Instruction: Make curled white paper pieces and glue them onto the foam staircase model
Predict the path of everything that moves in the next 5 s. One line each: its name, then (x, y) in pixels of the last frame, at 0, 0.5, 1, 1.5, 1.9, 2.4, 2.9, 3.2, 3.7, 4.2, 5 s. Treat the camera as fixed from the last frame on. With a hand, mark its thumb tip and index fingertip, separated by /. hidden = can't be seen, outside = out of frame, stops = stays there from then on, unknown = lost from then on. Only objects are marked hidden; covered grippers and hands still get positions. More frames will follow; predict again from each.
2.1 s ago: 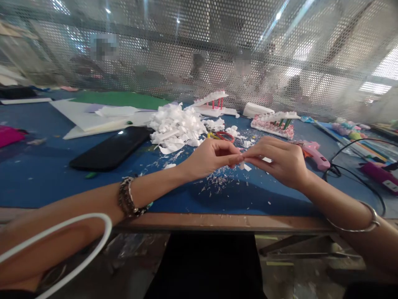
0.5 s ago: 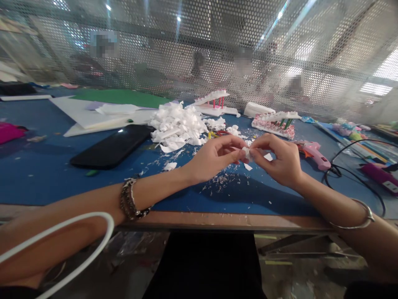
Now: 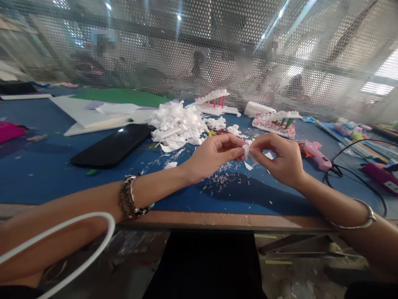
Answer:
left hand: (248, 152)/(245, 150) (249, 152)/(247, 145) (247, 152)/(247, 149) (247, 152)/(248, 152) (248, 156)/(248, 154) (247, 152)/(244, 156) (248, 158)/(245, 159) (248, 158)/(250, 158) (248, 152)/(250, 154) (246, 156)/(246, 155) (249, 155)/(245, 154)
right hand: (250, 151)/(252, 153) (249, 151)/(252, 154) (250, 151)/(253, 154) (249, 153)/(253, 155) (248, 154)/(253, 156) (250, 158)/(244, 155) (248, 158)/(249, 158) (246, 156)/(253, 157) (251, 151)/(250, 153) (246, 161)/(252, 160) (247, 162)/(251, 147)

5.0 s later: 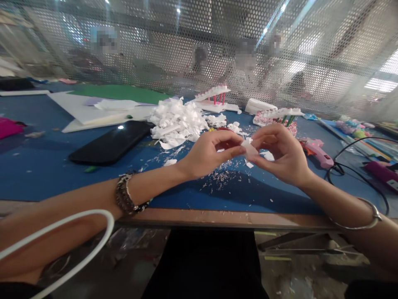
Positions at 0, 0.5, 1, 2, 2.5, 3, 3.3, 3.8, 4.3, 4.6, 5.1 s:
left hand: (250, 152)/(246, 151) (251, 153)/(243, 155) (252, 154)/(241, 154) (249, 154)/(242, 157) (252, 159)/(245, 159) (251, 159)/(252, 155) (250, 156)/(252, 155) (251, 153)/(247, 154) (249, 160)/(253, 157) (249, 155)/(247, 153) (249, 157)/(243, 161)
right hand: (248, 159)/(252, 144) (256, 150)/(249, 150) (250, 155)/(247, 151) (252, 153)/(245, 151) (251, 155)/(249, 156) (250, 154)/(255, 157) (251, 155)/(254, 158) (250, 157)/(253, 158) (248, 158)/(254, 158) (249, 160)/(250, 147) (254, 161)/(244, 159)

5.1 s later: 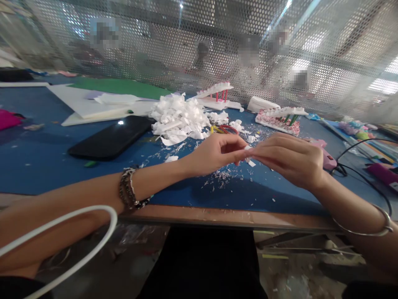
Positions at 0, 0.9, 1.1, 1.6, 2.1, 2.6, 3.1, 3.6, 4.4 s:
left hand: (253, 156)/(246, 159) (252, 150)/(254, 155) (253, 150)/(252, 158) (253, 151)/(251, 148) (257, 153)/(254, 152) (255, 149)/(247, 158) (255, 155)/(251, 156) (250, 160)/(250, 157) (248, 155)/(249, 152)
right hand: (258, 160)/(248, 157) (256, 151)/(257, 154) (256, 153)/(259, 153) (254, 154)/(258, 154) (254, 154)/(260, 150) (259, 156)/(249, 154) (258, 151)/(254, 152) (256, 156)/(248, 148) (258, 156)/(255, 144)

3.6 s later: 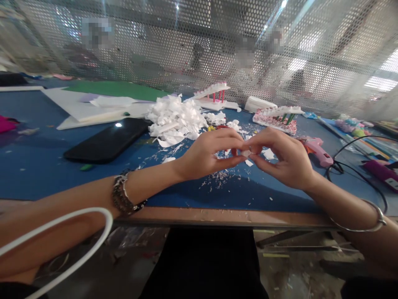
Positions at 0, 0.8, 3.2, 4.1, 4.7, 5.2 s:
small white paper piece: (246, 153) (247, 149) (238, 141) (235, 136) (238, 137) (240, 140)
pink hot glue gun: (317, 149) (317, 149) (316, 107) (273, 111) (278, 108) (302, 141)
left hand: (246, 159)/(246, 157) (244, 155)/(245, 152) (233, 143)/(228, 141) (231, 141)/(225, 137) (232, 140)/(229, 137) (234, 142)/(230, 138)
right hand: (252, 156)/(244, 148) (253, 156)/(250, 144) (315, 114)/(327, 121) (276, 129)/(280, 115) (280, 125)/(289, 116) (289, 133)/(299, 130)

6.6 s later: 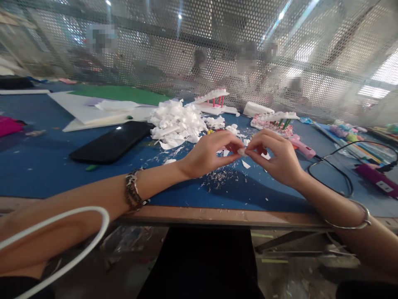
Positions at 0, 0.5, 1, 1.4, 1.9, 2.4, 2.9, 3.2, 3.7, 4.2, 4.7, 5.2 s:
small white paper piece: (241, 151) (241, 153) (243, 155) (244, 155) (241, 151) (244, 156) (238, 167) (235, 166) (235, 144) (224, 113) (217, 110) (221, 121)
yellow-handled scissors: (210, 132) (210, 132) (210, 132) (210, 132) (210, 132) (210, 132) (210, 132) (210, 132) (218, 126) (257, 129) hidden hidden
left hand: (242, 155)/(242, 151) (241, 158)/(244, 143) (240, 159)/(244, 137) (241, 159)/(242, 137) (245, 156)/(243, 147) (242, 155)/(236, 166) (239, 169)/(230, 174) (236, 170)/(227, 172) (234, 142)/(229, 154) (220, 110)/(221, 129) (215, 108)/(219, 126) (228, 123)/(223, 141)
right hand: (247, 152)/(248, 154) (245, 154)/(248, 156) (242, 158)/(248, 152) (246, 150)/(245, 152) (244, 154)/(245, 154) (249, 151)/(246, 150) (244, 136)/(244, 136) (221, 137)/(227, 137) (222, 129)/(226, 126) (242, 141)/(248, 139) (231, 161)/(242, 152) (232, 156)/(245, 158)

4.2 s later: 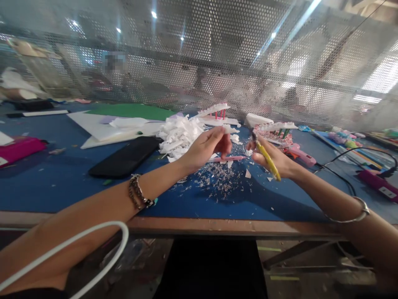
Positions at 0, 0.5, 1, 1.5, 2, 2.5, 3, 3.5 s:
small white paper piece: (229, 130) (223, 128) (227, 136) (228, 139) (228, 142) (230, 144) (230, 149) (233, 141)
yellow-handled scissors: (264, 153) (249, 163) (252, 164) (252, 163) (254, 161) (252, 147) (229, 140) hidden
left hand: (226, 127)/(227, 143) (221, 126)/(225, 140) (233, 139)/(229, 154) (234, 141)/(228, 155) (231, 141)/(229, 154) (232, 145)/(232, 153) (233, 153)/(232, 150) (235, 146)/(232, 147)
right hand: (247, 154)/(251, 150) (237, 172)/(246, 163) (238, 168)/(249, 169) (238, 166)/(256, 172) (238, 162)/(257, 172) (239, 147)/(255, 157) (225, 133)/(230, 135) (235, 142)/(234, 141)

